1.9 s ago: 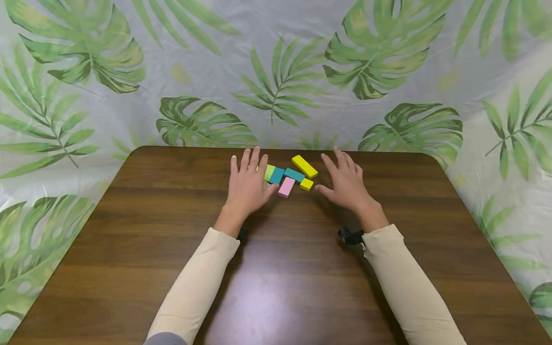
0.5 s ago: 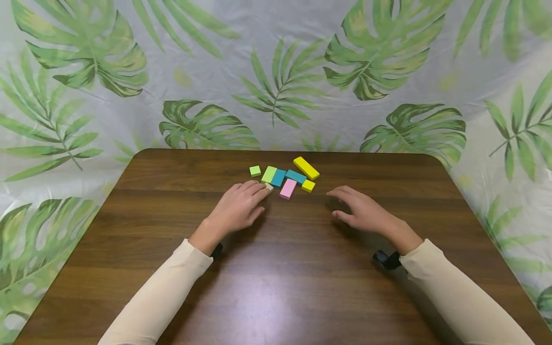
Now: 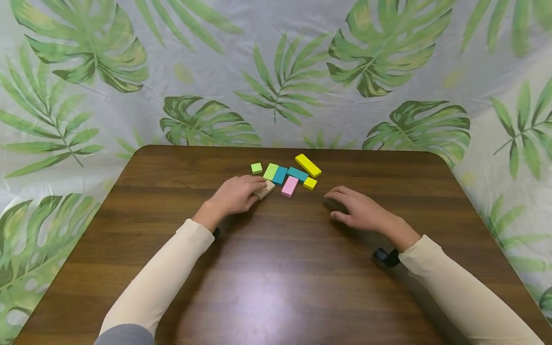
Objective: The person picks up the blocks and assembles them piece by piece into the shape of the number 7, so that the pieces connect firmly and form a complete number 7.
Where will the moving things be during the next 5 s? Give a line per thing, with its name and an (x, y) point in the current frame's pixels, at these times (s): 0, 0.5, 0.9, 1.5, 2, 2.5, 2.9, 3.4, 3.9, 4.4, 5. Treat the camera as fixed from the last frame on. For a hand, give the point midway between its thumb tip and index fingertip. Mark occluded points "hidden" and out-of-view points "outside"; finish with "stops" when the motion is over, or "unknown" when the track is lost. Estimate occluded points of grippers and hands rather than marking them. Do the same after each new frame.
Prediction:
natural wood block: (267, 189) (267, 188) (267, 188) (269, 189) (269, 195) (269, 201) (270, 202) (269, 202) (270, 202) (279, 211) (288, 223)
pink block: (290, 186) (290, 186) (290, 186) (290, 186) (290, 186) (289, 189) (289, 197) (295, 196) (301, 191) (305, 194) (305, 194)
left hand: (267, 190) (268, 189) (269, 190) (270, 191) (270, 198) (270, 204) (270, 205) (270, 205) (270, 205) (280, 216) (289, 226)
right hand: (331, 205) (328, 206) (325, 203) (307, 194) (302, 191) (295, 185) (296, 196) (302, 194) (307, 189) (312, 191) (313, 191)

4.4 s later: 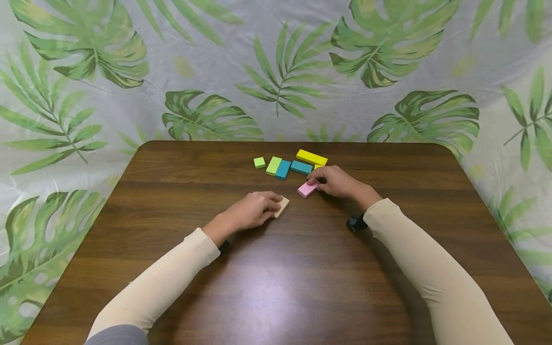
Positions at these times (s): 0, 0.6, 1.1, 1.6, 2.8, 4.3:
natural wood block: (281, 206) (291, 218) (291, 218) (293, 221) stops
pink block: (308, 189) (308, 189) (310, 190) (310, 190) (309, 191) (304, 203)
left hand: (283, 211) (292, 221) stops
right hand: (315, 185) (316, 185) (318, 186) (318, 186) (317, 185) (308, 197)

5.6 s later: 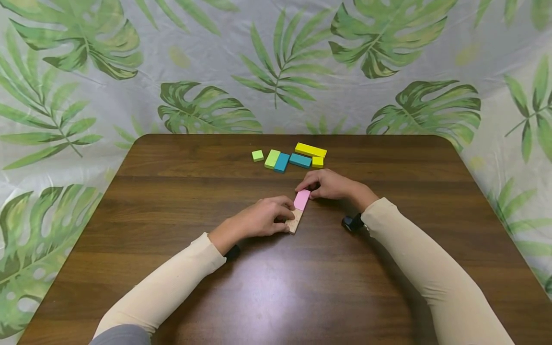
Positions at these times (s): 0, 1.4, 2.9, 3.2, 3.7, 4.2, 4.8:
natural wood block: (294, 220) (294, 221) (294, 221) (294, 221) (294, 222) (291, 228) (291, 231)
left hand: (295, 223) (301, 216) (302, 214) (302, 214) (302, 215) (300, 222) (298, 225)
right hand: (306, 193) (306, 194) (307, 195) (307, 195) (307, 194) (333, 174) (330, 169)

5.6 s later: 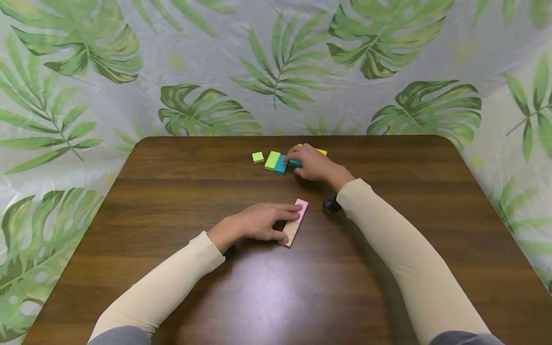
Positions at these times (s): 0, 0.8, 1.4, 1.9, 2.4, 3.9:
teal block: (281, 165) (279, 167) (291, 176) (314, 182) (322, 184) (324, 183)
right hand: (293, 166) (289, 171) (296, 181) (320, 187) (328, 186) (327, 180)

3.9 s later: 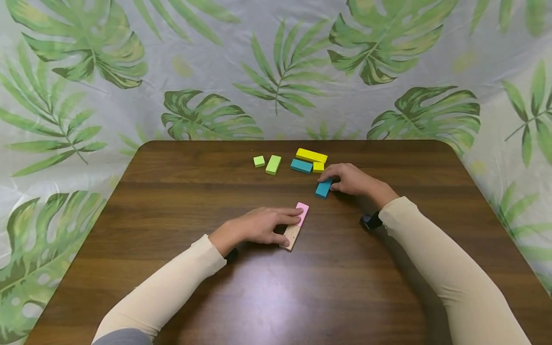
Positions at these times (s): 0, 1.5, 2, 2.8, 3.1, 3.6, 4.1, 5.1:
pink block: hidden (300, 213) (301, 213) (300, 214) (299, 215) (299, 215) (300, 216) (298, 224)
teal block: (324, 187) (307, 195) (307, 196) (308, 196) (307, 196) (308, 196) (308, 196) (307, 202)
right hand: (327, 183) (309, 191) (310, 192) (309, 193) (309, 195) (309, 195) (309, 195) (328, 157)

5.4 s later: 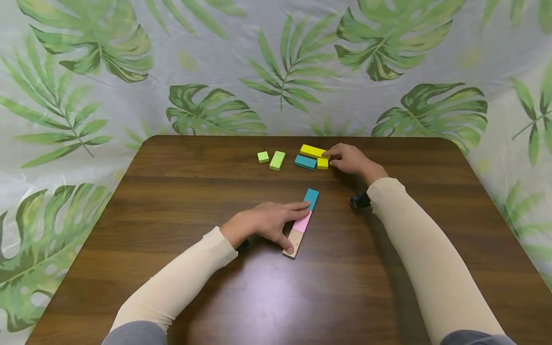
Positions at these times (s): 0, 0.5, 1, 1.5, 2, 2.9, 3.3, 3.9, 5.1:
long yellow block: (315, 152) (330, 155) (343, 168) (340, 170) (324, 168) (287, 169) (288, 170) (310, 167) (317, 172)
small yellow cube: (323, 164) (323, 164) (323, 164) (323, 164) (314, 162) (277, 163) stops
teal block: (305, 162) (305, 162) (305, 162) (305, 162) (298, 160) (268, 152) stops
right hand: (331, 158) (344, 162) (346, 167) (346, 165) (330, 162) (292, 164) (294, 164) (317, 162) (326, 163)

